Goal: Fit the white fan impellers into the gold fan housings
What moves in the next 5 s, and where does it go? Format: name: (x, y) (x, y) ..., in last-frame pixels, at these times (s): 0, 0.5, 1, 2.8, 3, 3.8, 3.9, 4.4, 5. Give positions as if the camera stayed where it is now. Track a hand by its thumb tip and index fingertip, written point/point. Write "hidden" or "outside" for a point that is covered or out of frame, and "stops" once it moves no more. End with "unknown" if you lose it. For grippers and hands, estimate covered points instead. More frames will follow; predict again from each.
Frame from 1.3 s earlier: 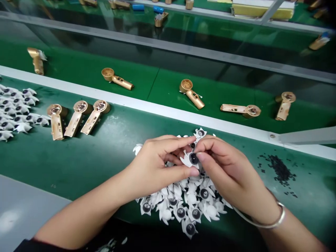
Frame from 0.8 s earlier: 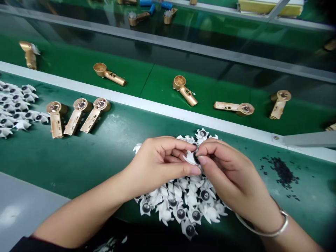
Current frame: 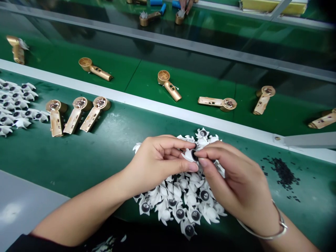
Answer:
gold fan housing: (218, 103) (205, 99) (194, 148) (165, 91) stops
gold fan housing: (264, 99) (264, 99) (264, 99) (264, 99) (264, 99) (264, 99) (264, 99) (264, 99) (183, 90)
white fan impeller: (191, 155) (172, 129) (177, 137) hidden hidden hidden hidden hidden hidden
white fan impeller: hidden hidden hidden hidden (147, 138) (188, 150) (187, 149) (170, 130) (160, 124)
left hand: (198, 167)/(197, 147) (175, 130)/(174, 113) (178, 147)/(178, 124) (152, 142)/(140, 140) (158, 141)/(144, 135) (192, 165)/(194, 138) (191, 165)/(193, 138) (175, 141)/(171, 120) (159, 127)/(157, 109)
right hand: (202, 167)/(194, 162) (217, 104)/(213, 91) (195, 162)/(195, 127) (282, 187)/(278, 183) (272, 190)/(266, 183) (200, 156)/(195, 160) (199, 154)/(195, 158) (188, 131)/(177, 122) (181, 104)/(179, 106)

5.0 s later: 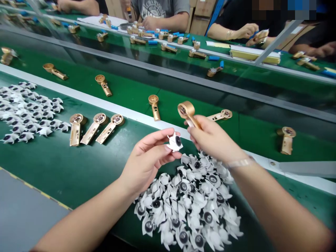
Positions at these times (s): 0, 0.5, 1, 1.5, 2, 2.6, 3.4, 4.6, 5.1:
gold fan housing: (189, 115) (195, 145) (196, 148) (197, 146) (195, 146) (195, 146) (186, 151) (167, 104) (167, 104)
gold fan housing: (220, 115) (220, 115) (220, 115) (220, 115) (220, 115) (220, 115) (220, 115) (118, 134) (106, 136)
white fan impeller: (175, 142) (180, 151) (160, 149) (176, 149) (177, 148) (179, 146) (177, 148) hidden hidden
left hand: (174, 145)/(173, 131) (188, 160)/(183, 138) (181, 151)/(174, 137) (177, 153)/(176, 136) (183, 156)/(180, 141) (183, 156)/(180, 137) (180, 153)/(172, 130) (114, 149)/(116, 154) (91, 146)/(95, 139)
right hand: (188, 126)/(186, 128) (188, 163)/(188, 166) (192, 163)/(197, 170) (195, 159)/(200, 166) (191, 162)/(195, 169) (193, 162)/(200, 171) (191, 165)/(187, 157) (150, 135)/(156, 126) (144, 139)/(153, 119)

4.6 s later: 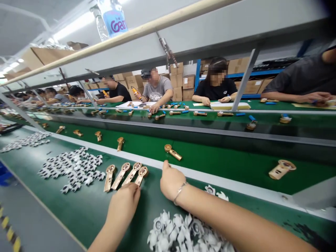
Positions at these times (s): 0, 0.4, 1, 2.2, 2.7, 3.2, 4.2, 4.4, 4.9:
gold fan housing: (141, 176) (131, 180) stops
gold fan housing: (282, 169) (282, 169) (282, 169) (282, 169) (282, 169) (282, 169) (282, 169) (282, 169) (191, 152)
white fan impeller: hidden hidden (195, 194) (175, 182) (175, 183) (176, 183) (196, 188) (194, 186) (185, 176)
left hand: (138, 188)/(138, 194) (126, 185)/(127, 181) (199, 200)/(202, 194) (181, 188)/(177, 182) unknown
right hand: (162, 175)/(165, 168) (158, 176)/(162, 163) outside/(292, 247) outside outside outside (204, 190)/(205, 195) (201, 189)/(199, 192) (196, 156)/(190, 147)

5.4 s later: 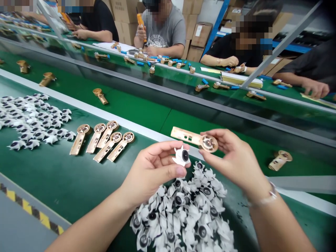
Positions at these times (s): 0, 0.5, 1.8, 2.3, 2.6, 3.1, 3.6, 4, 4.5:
gold fan housing: (195, 139) (204, 168) (200, 171) (207, 177) (213, 192) (210, 203) (190, 132) (131, 111) (131, 111)
white fan impeller: (182, 156) (191, 167) (188, 170) (193, 173) (200, 187) (199, 196) hidden hidden hidden
left hand: (189, 171)/(186, 146) (194, 182)/(199, 158) (193, 189)/(193, 152) (194, 176)/(192, 153) (195, 184)/(196, 171) (197, 199)/(196, 175) (174, 161)/(176, 151) (176, 167)/(181, 160) (179, 167)/(178, 157)
right hand: (201, 149)/(203, 132) (201, 182)/(202, 159) (200, 181)/(190, 168) (205, 189)/(198, 169) (212, 207)/(208, 178) (210, 211)/(204, 187) (192, 122)/(196, 123) (219, 137)/(221, 141) (250, 211)/(241, 206)

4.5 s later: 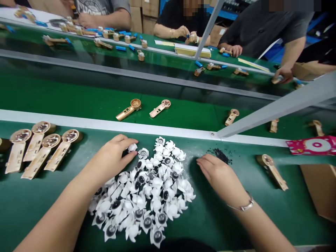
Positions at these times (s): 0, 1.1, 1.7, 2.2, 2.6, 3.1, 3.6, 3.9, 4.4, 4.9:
gold fan housing: (160, 108) (160, 108) (127, 106) (120, 146) (111, 157) (57, 172) (139, 121) (136, 118) stops
white fan impeller: (132, 147) (138, 152) (111, 133) (116, 148) (124, 153) (120, 152) hidden hidden hidden hidden
white fan impeller: hidden hidden hidden hidden hidden hidden (142, 157) (139, 148) stops
left hand: (136, 150)/(137, 142) (142, 165)/(142, 141) (112, 136)/(114, 122) (122, 158)/(121, 134) (130, 165)/(129, 141) (129, 156)/(129, 145) (141, 152)/(142, 146) (139, 147)/(140, 138) (143, 150)/(141, 143) (141, 153)/(142, 144)
right hand: (202, 165)/(197, 163) (153, 153)/(147, 155) (137, 105)/(130, 96) (139, 157)/(137, 133) (143, 160)/(137, 136) (137, 165)/(123, 147) (150, 107)/(160, 112) (200, 149)/(199, 147) (211, 180)/(204, 179) (150, 151)/(146, 156)

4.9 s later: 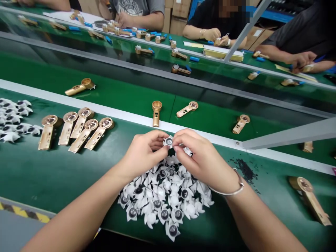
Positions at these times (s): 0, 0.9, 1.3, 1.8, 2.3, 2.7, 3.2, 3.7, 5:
gold fan housing: (187, 109) (187, 109) (187, 109) (168, 107) (169, 136) (167, 141) (166, 139) (205, 118) (194, 116)
white fan impeller: (169, 142) (168, 148) (161, 136) (152, 127) (160, 133) (161, 132) (162, 137) hidden hidden
white fan impeller: hidden hidden hidden hidden hidden hidden hidden (132, 167) (185, 153)
left hand: (169, 147)/(170, 139) (173, 156)/(175, 136) (165, 139)/(169, 128) (153, 130)/(157, 114) (161, 141)/(163, 126) (162, 143)/(164, 126) (159, 148)/(169, 126) (132, 169)/(140, 156) (187, 164)/(186, 142)
right hand: (181, 147)/(178, 150) (176, 150)/(170, 150) (176, 122)/(169, 116) (173, 113)/(172, 98) (170, 145)/(167, 120) (170, 147)/(167, 129) (167, 148)/(165, 132) (213, 116)/(219, 118) (201, 154)/(196, 157)

